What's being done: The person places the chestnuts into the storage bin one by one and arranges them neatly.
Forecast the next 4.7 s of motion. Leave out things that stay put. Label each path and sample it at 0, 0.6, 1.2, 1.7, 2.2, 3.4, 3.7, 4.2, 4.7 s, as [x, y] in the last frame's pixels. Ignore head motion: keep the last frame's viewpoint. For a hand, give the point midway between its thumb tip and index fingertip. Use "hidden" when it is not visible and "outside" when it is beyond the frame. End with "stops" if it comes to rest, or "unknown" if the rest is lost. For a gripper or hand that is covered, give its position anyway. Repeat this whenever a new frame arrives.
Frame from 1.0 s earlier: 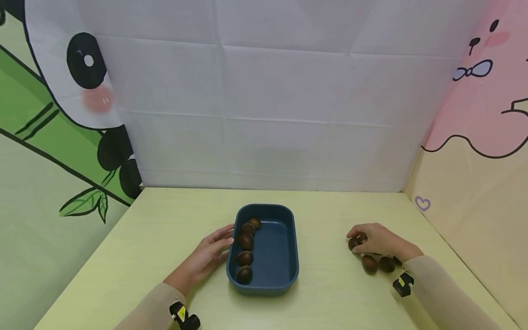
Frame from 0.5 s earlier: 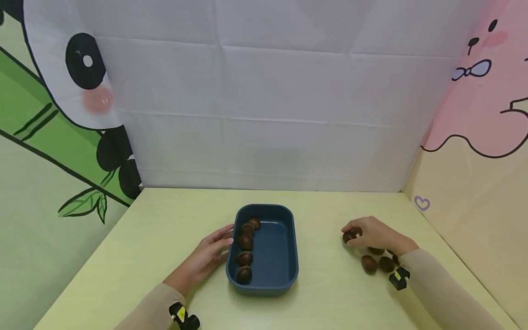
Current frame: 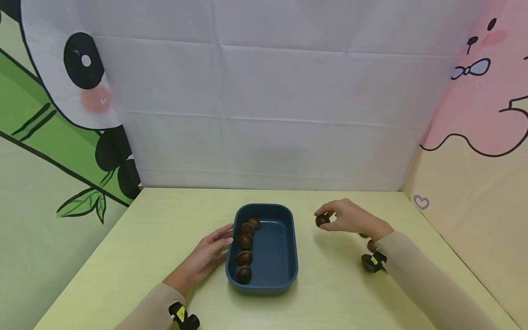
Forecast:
brown chestnut: [322, 221] [276, 210] [261, 213] [261, 217] [263, 219] [264, 224] stops
right hand: [309, 222] [263, 213] [252, 217] [253, 219] [255, 220] [271, 210] [294, 215] [338, 238] [353, 256]

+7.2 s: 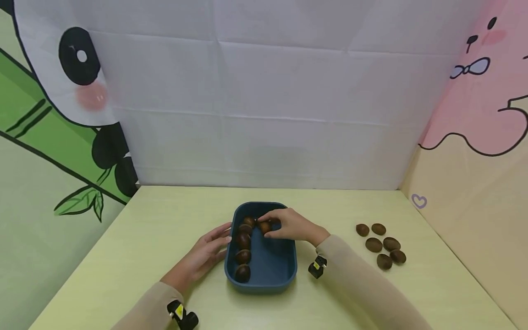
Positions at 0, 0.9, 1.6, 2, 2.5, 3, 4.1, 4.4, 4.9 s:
brown chestnut: [384, 261] [384, 261] [384, 261] [384, 261] [384, 261] [383, 262] [378, 265] [369, 256] [333, 235]
right hand: [255, 228] [249, 231] [251, 226] [273, 222] [324, 233] [367, 254] [366, 264] [356, 255] [323, 237]

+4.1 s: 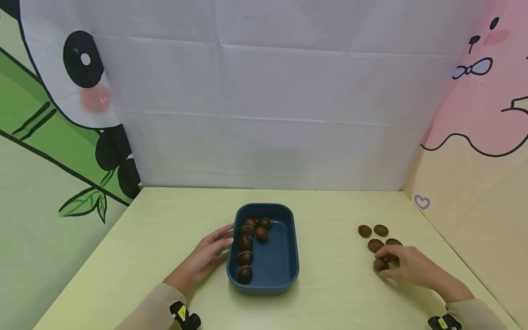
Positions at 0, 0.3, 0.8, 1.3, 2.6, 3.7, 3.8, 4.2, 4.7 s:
brown chestnut: [380, 266] [371, 257] [335, 237] [299, 233] [260, 247] stops
right hand: [368, 266] [359, 256] [325, 238] [289, 234] [252, 247] [263, 236] [270, 233] [310, 228] [363, 239]

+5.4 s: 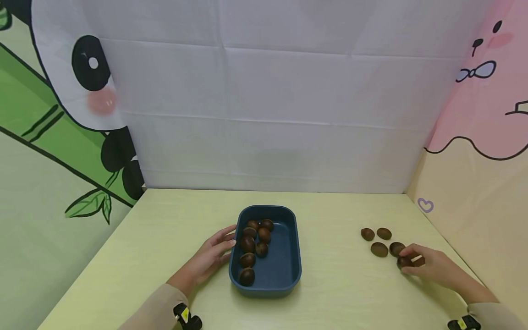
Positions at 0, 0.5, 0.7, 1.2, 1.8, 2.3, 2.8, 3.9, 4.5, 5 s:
brown chestnut: [404, 263] [402, 263] [395, 257] [361, 242] [305, 232] [273, 247] [265, 259] stops
right hand: [391, 262] [388, 263] [382, 257] [349, 243] [295, 234] [263, 249] [254, 260] [254, 255] [270, 243] [314, 237]

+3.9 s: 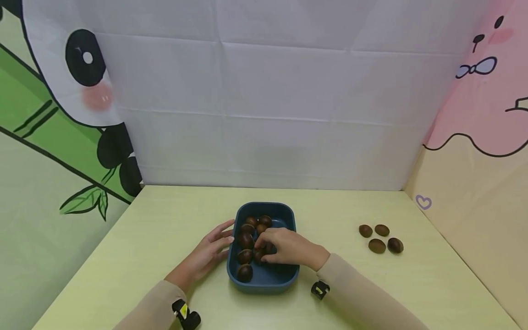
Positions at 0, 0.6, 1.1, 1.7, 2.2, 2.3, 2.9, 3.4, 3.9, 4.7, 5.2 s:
brown chestnut: [377, 246] [377, 246] [377, 246] [377, 246] [375, 246] [375, 246] [369, 243] [349, 235] [315, 231] [264, 267] [260, 271]
right hand: [252, 252] [268, 240] [312, 234] [358, 238] [364, 246] [364, 247] [359, 243] [339, 235] [304, 233] [255, 268] [253, 272]

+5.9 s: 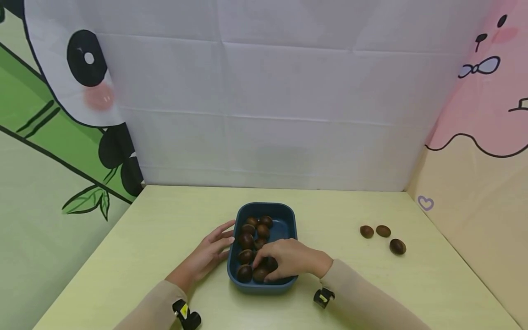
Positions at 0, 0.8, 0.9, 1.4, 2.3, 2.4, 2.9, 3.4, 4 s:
brown chestnut: [398, 247] [398, 247] [398, 247] [398, 247] [397, 245] [397, 245] [374, 237] [331, 224] [281, 227]
right hand: [252, 273] [281, 244] [296, 238] [361, 231] [386, 244] [385, 243] [363, 235] [322, 226] [273, 229]

